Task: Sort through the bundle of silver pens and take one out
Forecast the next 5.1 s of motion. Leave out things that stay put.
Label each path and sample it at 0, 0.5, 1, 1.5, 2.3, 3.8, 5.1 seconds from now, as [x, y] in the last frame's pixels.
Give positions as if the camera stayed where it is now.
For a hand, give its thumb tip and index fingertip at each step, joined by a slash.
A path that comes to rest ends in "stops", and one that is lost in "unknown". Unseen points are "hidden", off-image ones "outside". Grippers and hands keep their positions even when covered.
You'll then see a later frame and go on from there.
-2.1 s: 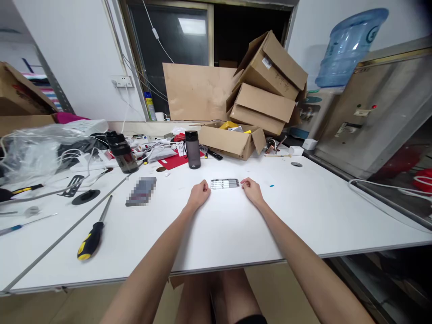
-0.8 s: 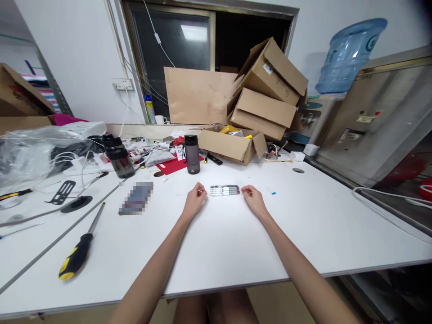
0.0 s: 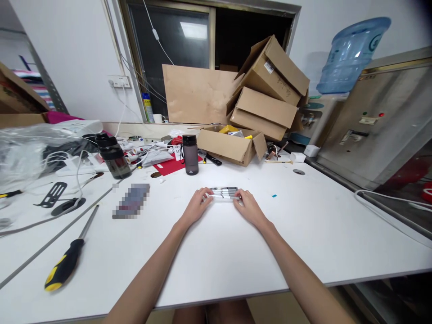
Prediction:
left hand: [212, 197]/[214, 196] [216, 198]/[218, 198] [219, 198]/[221, 202] [218, 202]/[220, 207] [218, 201]/[220, 208] [220, 199]/[223, 204] [216, 194]/[218, 200]
right hand: [236, 200]/[234, 199] [239, 200]/[234, 206] [243, 200]/[234, 203] [240, 200]/[231, 204] [238, 200]/[230, 203] [233, 199]/[230, 196] [242, 189]/[243, 186]

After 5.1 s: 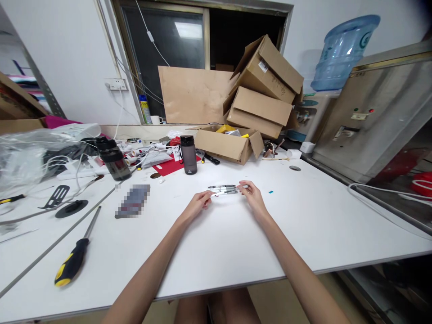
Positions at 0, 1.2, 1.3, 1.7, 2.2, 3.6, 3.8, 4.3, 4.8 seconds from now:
left hand: [214, 192]/[217, 198] [214, 192]/[218, 196] [214, 192]/[218, 197] [217, 195]/[220, 197] [216, 195]/[218, 197] [215, 195]/[218, 196] [208, 189]/[211, 191] [209, 194]/[211, 195] [208, 194]/[212, 196]
right hand: [239, 186]/[240, 184] [239, 186]/[240, 184] [238, 186]/[239, 185] [237, 188]/[235, 186] [245, 184]/[244, 183] [237, 189]/[235, 198] [244, 185]/[242, 193] [245, 186]/[242, 186] [244, 187]/[241, 187]

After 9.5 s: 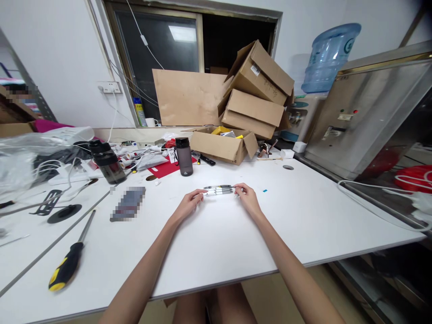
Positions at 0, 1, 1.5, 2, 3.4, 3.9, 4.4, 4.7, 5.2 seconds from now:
right hand: [237, 188]/[233, 188] [238, 185]/[235, 192] [231, 190]/[229, 198] [227, 192]/[226, 200] [237, 186]/[236, 183] [236, 185]/[236, 183] [234, 187]/[234, 185] [231, 189]/[230, 187] [226, 194]/[225, 191]

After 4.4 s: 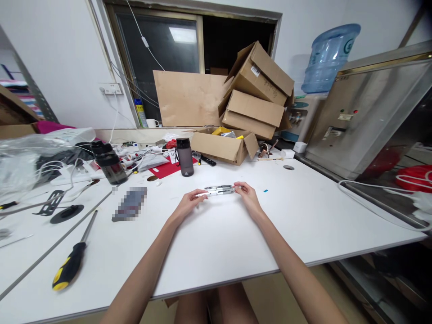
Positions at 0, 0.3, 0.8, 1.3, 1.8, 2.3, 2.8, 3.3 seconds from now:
silver pen: [219, 193] [219, 194] [219, 194] [218, 197] [218, 196] [219, 196] [219, 196] [206, 203]
right hand: [235, 187]/[234, 185] [232, 189]/[231, 187] [227, 194]/[226, 191] [230, 192]/[226, 191] [229, 194]/[224, 190] [230, 191]/[226, 194] [229, 191]/[230, 203] [217, 205]/[212, 206]

